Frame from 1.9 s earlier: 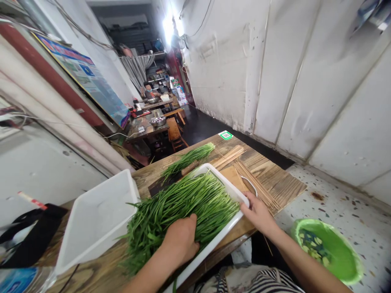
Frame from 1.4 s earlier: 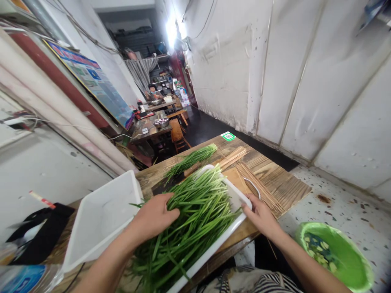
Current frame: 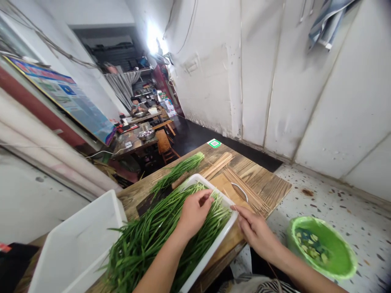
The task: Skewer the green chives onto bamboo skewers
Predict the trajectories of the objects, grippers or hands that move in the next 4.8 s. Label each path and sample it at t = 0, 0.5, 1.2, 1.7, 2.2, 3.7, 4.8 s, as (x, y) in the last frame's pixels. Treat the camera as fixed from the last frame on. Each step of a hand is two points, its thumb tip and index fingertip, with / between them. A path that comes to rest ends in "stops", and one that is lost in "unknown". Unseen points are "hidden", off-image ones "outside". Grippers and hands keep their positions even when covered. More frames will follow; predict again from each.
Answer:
bamboo skewer: (239, 212) (237, 204) (242, 195) (237, 203) (246, 221) (242, 228) (246, 230)
left hand: (211, 198)/(215, 193) (218, 206)/(223, 201) (217, 209)/(224, 204) (221, 210)/(229, 210) (217, 202)/(220, 201) stops
right hand: (239, 216)/(230, 209) (224, 201)/(222, 199) (235, 192)/(233, 200) (226, 199)/(229, 210) (239, 214)/(231, 213) (233, 221)/(223, 213) (233, 218)/(231, 221)

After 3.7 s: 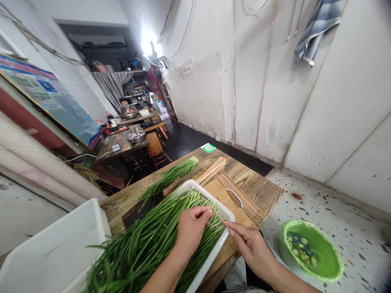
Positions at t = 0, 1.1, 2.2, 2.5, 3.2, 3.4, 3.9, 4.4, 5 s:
bamboo skewer: (238, 237) (243, 239) (242, 239) (241, 237) (242, 242) (242, 242) (242, 241) (243, 235) (247, 241)
left hand: (212, 210)/(214, 209) (211, 210)/(215, 210) (215, 212)/(219, 215) (217, 213)/(221, 217) (212, 210)/(216, 210) (213, 210)/(215, 210) (212, 211)/(217, 211) (211, 215)/(217, 215) (216, 215)/(220, 221)
right hand: (229, 231)/(219, 222) (229, 227)/(227, 230) (229, 229)/(224, 227) (229, 225)/(223, 219) (230, 232)/(224, 228) (231, 232)/(224, 229) (231, 231)/(223, 229) (231, 225)/(227, 223) (235, 230)/(231, 228)

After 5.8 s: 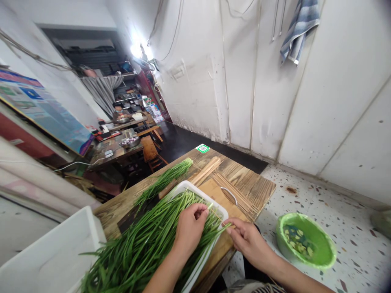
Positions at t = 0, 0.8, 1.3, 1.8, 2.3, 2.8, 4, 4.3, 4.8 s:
right hand: (226, 228)/(221, 229) (225, 229)/(220, 229) (225, 228)/(220, 228) (225, 228)/(220, 228) (224, 227)/(220, 227) (225, 223)/(224, 223) (225, 228)/(222, 227) (225, 228)/(222, 228) (224, 225)/(221, 219)

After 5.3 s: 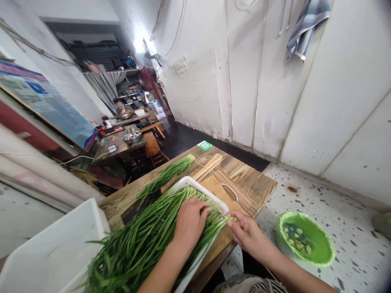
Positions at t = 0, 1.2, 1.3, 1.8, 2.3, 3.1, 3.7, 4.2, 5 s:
left hand: (206, 208)/(210, 207) (209, 205)/(213, 205) (208, 205)/(213, 205) (209, 205)/(214, 202) (209, 206)/(214, 202) (208, 206)/(213, 202) (216, 218)/(228, 218) (208, 210)/(212, 212) (210, 204)/(212, 202)

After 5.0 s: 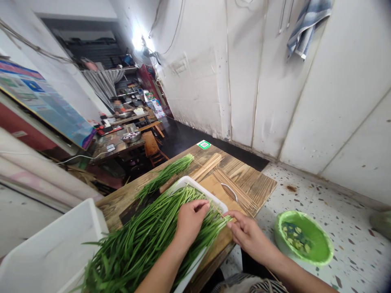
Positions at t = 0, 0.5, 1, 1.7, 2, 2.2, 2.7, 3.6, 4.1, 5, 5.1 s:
left hand: (209, 204)/(211, 202) (209, 204)/(211, 203) (209, 204)/(211, 202) (209, 203)/(211, 202) (209, 204)/(211, 202) (209, 205)/(211, 203) (213, 211)/(221, 210) (213, 209)/(217, 212) (207, 204)/(211, 212) (206, 202)/(208, 213) (206, 202)/(207, 213)

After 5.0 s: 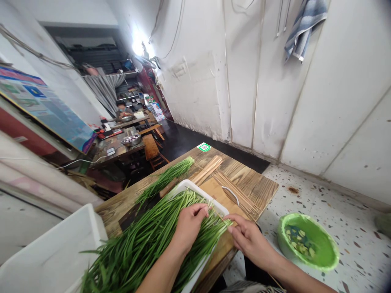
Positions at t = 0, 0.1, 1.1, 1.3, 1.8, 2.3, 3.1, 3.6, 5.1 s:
left hand: (207, 207)/(209, 217) (207, 206)/(208, 217) (206, 206)/(208, 216) (206, 206)/(209, 215) (208, 207)/(212, 214) (215, 215)/(221, 221) (208, 209)/(213, 216) (208, 209)/(213, 216) (218, 220)/(228, 221)
right hand: (227, 227)/(222, 221) (226, 227)/(222, 221) (225, 226)/(221, 220) (225, 226)/(221, 220) (226, 227)/(222, 221) (224, 220)/(220, 214) (226, 224)/(222, 219) stops

